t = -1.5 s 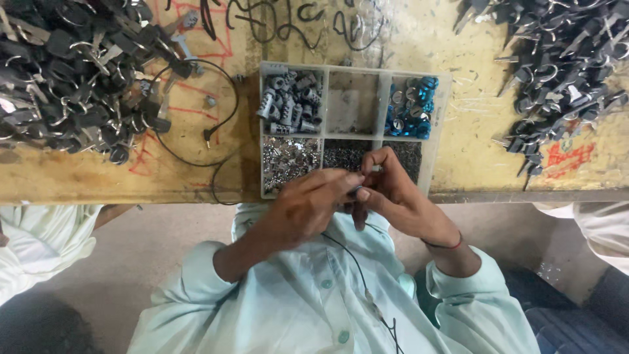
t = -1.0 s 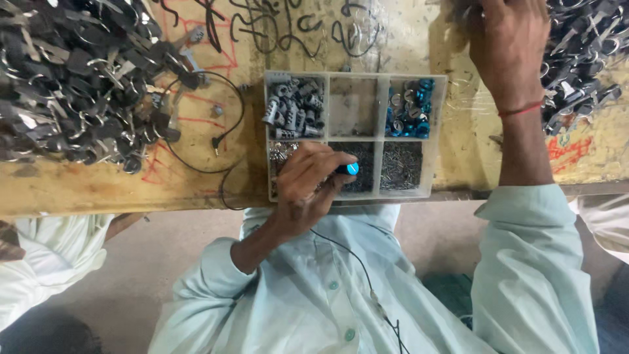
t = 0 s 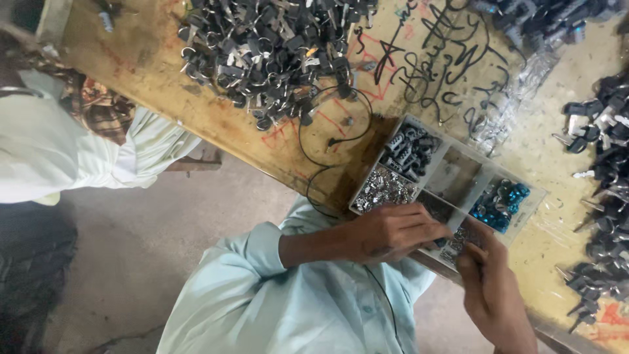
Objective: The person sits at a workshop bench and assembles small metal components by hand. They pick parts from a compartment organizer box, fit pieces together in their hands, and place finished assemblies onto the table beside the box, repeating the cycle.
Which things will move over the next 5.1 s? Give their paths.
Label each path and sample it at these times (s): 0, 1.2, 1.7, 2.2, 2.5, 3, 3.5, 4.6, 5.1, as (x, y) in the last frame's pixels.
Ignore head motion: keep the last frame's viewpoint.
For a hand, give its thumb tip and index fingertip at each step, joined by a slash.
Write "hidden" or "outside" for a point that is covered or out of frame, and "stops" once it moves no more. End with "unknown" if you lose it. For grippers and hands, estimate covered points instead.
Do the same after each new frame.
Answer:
grey lock cylinder with blue cap: (439, 241) (538, 240) stops
left hand: (421, 243)/(448, 230) (383, 205)/(388, 183) (389, 212)/(385, 202) (430, 229)/(436, 223) (421, 237)/(430, 232) (416, 230)/(425, 220) (421, 243)/(435, 231) (413, 249)/(415, 244) (419, 255)/(421, 249)
right hand: (463, 262)/(477, 226) (423, 216)/(429, 209) (430, 224)/(433, 214) (450, 230)/(436, 224) (439, 241)/(423, 237) (437, 240)/(433, 241) (438, 244)/(422, 240) (452, 260)/(460, 257) (450, 257)/(459, 255)

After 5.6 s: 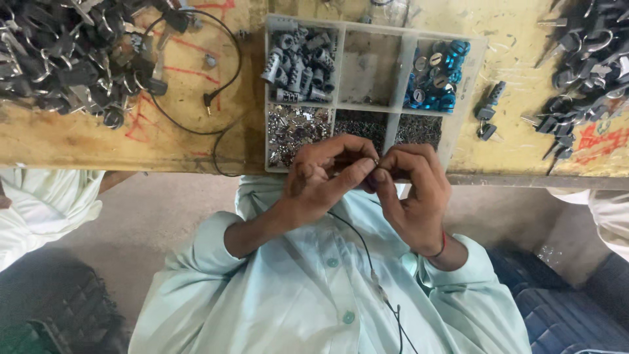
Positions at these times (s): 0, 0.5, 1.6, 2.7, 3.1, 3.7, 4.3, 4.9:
grey lock cylinder: hidden hidden (331, 63) (379, 158) (377, 161) (377, 159) (371, 154) (378, 172)
blue lock cap: hidden hidden hidden hidden hidden (455, 74) (409, 147) (384, 172)
left hand: (367, 166)/(374, 159) (374, 174)/(375, 162) (348, 163)/(354, 156) (368, 168)/(367, 150) (374, 171)/(375, 162) (371, 168)/(373, 160) (355, 170)/(370, 158) (379, 185)/(389, 162)
right hand: (378, 167)/(387, 160) (387, 173)/(396, 163) (341, 70)/(337, 56) (379, 162)/(379, 137) (453, 62)/(460, 64) (456, 78)/(466, 69) (414, 151)/(411, 131) (379, 170)/(392, 152)

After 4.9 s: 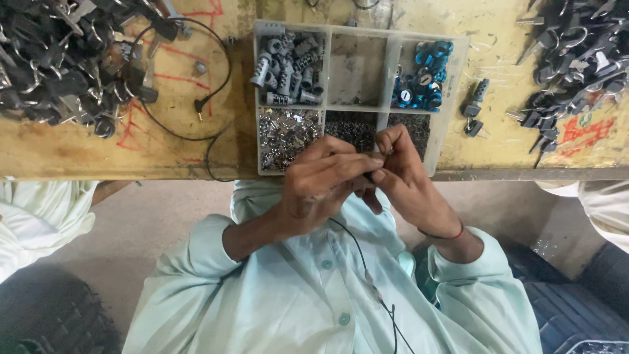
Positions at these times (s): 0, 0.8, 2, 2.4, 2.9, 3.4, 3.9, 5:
grey lock cylinder with blue cap: (480, 91) (361, 129) hidden hidden hidden hidden hidden hidden
pair of black-headed keys on a ring: (472, 119) (395, 154) hidden hidden hidden hidden hidden hidden
left hand: (370, 185)/(378, 161) (350, 173)/(365, 154) (306, 160)/(299, 154) (300, 154)/(308, 144) (336, 152)/(338, 140) (347, 152)/(347, 138) (358, 156)/(356, 145) (358, 169)/(366, 158)
right hand: (370, 170)/(381, 152) (391, 157)/(436, 151) (358, 150)/(361, 140) (363, 139)/(364, 130) (373, 144)/(377, 128) (380, 149)/(377, 146) (375, 155)/(379, 149) (375, 169)/(374, 164)

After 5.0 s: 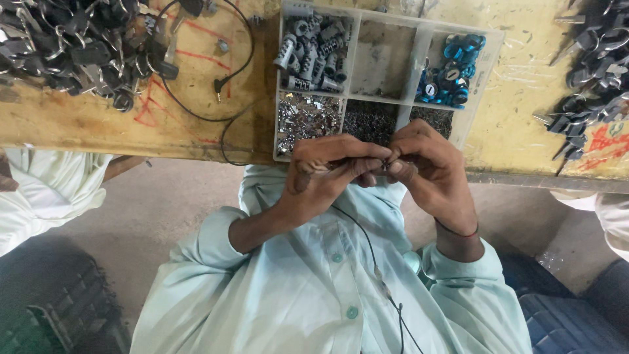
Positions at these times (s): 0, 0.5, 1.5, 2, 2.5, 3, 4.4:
left hand: (375, 164)/(385, 153) (372, 166)/(383, 150) (371, 168)/(370, 161) (374, 168)/(375, 159) (378, 176)/(381, 166) (367, 179)/(371, 172) (372, 169)/(361, 166)
right hand: (391, 166)/(391, 160) (387, 171)/(391, 159) (425, 142)/(426, 135) (433, 142)/(435, 142) (400, 172)/(400, 169) (383, 175)/(385, 166) (398, 161)/(383, 148)

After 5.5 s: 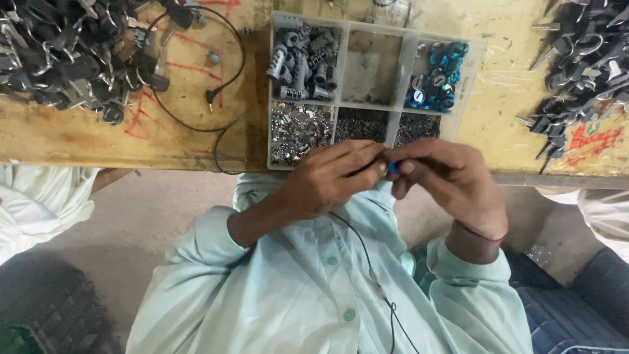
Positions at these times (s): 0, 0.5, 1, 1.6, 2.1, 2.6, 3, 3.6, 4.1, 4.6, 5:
grey lock cylinder: (380, 167) (371, 176) (370, 168) (367, 167) (375, 174) hidden hidden hidden hidden hidden hidden
blue lock cap: (394, 167) (379, 177) (379, 170) (376, 168) (387, 175) hidden hidden hidden hidden hidden hidden
pair of black-headed keys on a ring: hidden hidden hidden (414, 175) (409, 177) (466, 119) stops
left hand: (370, 176)/(378, 165) (373, 186)/(386, 166) (373, 177)/(381, 159) (358, 175)/(377, 152) (372, 191)/(376, 146) (307, 144)/(298, 137) (308, 154)/(303, 146) (303, 144)/(294, 138) (306, 148)/(301, 134) (320, 154)/(325, 141) (360, 174)/(365, 159)
right hand: (415, 158)/(406, 145) (375, 175)/(381, 147) (559, 12)/(561, 1) (405, 174)/(404, 162) (385, 206)/(405, 141) (360, 145)/(363, 126) (378, 142)/(378, 131) (377, 139)/(383, 131) (376, 136)/(382, 128) (377, 156)/(375, 151) (379, 169)/(373, 164)

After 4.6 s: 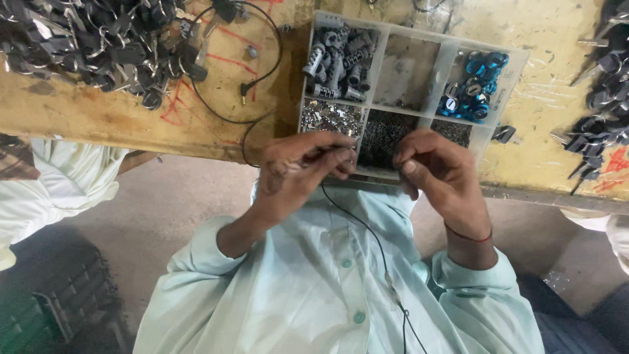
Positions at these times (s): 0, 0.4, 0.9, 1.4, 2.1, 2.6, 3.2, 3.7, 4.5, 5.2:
left hand: (346, 156)/(351, 143) (385, 179)/(392, 165) (379, 182)/(380, 172) (402, 149)/(402, 143) (408, 151)/(408, 142) (419, 159)/(422, 156) (411, 174)/(411, 170) (416, 157)/(420, 156) (401, 144)/(406, 144) (399, 147)/(404, 146)
right hand: (403, 162)/(402, 157) (404, 175)/(398, 170) (393, 175)/(396, 162) (449, 130)/(459, 120) (474, 115)/(481, 119) (433, 150)/(437, 147) (437, 155)/(440, 150) (442, 142)/(443, 138) (434, 63)/(430, 54) (403, 66)/(403, 52)

